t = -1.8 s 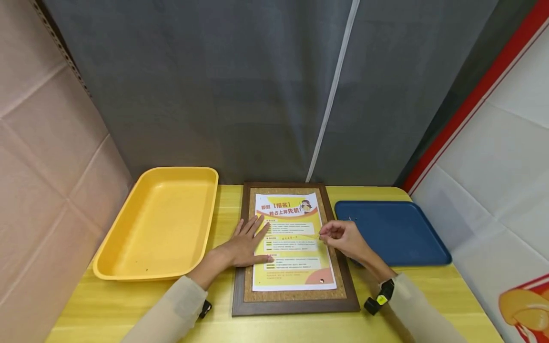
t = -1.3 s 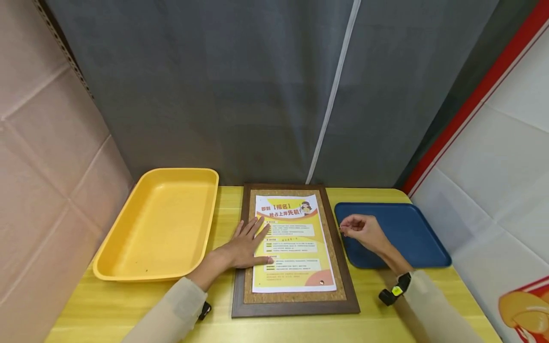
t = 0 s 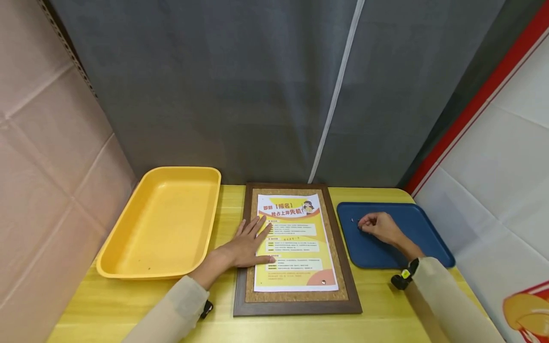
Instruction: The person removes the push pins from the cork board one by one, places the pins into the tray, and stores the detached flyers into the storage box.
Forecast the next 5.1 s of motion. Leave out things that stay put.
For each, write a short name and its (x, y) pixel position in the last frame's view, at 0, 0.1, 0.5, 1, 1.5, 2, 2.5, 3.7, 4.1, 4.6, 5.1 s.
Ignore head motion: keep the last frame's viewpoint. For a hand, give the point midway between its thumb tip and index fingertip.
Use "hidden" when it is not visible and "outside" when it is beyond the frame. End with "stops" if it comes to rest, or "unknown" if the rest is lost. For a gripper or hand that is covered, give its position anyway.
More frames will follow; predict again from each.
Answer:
right hand: (362, 228) (362, 228) (364, 227) (361, 229) (346, 238) (332, 258) (326, 275) (327, 286) stops

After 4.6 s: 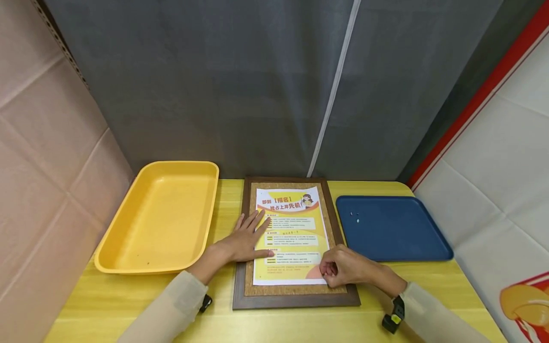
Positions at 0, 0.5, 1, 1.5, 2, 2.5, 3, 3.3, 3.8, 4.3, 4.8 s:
small metal push pin: (323, 274) (323, 275) (324, 275) (324, 275) (326, 272) (338, 252) (355, 229) (365, 221) stops
right hand: (326, 279) (326, 279) (327, 279) (327, 278) (329, 276) (341, 256) (360, 232) (367, 224) stops

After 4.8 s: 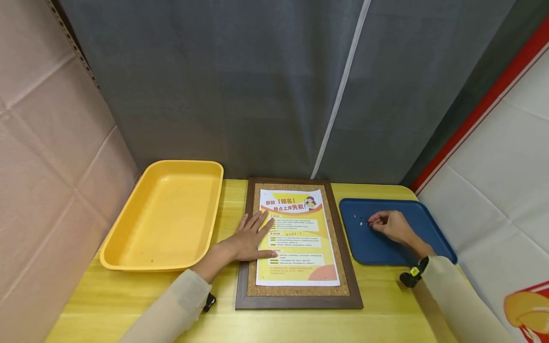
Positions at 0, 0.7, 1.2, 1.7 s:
left hand: (275, 238) (273, 230) (274, 219) unknown
right hand: (373, 226) (349, 220) (333, 217) unknown

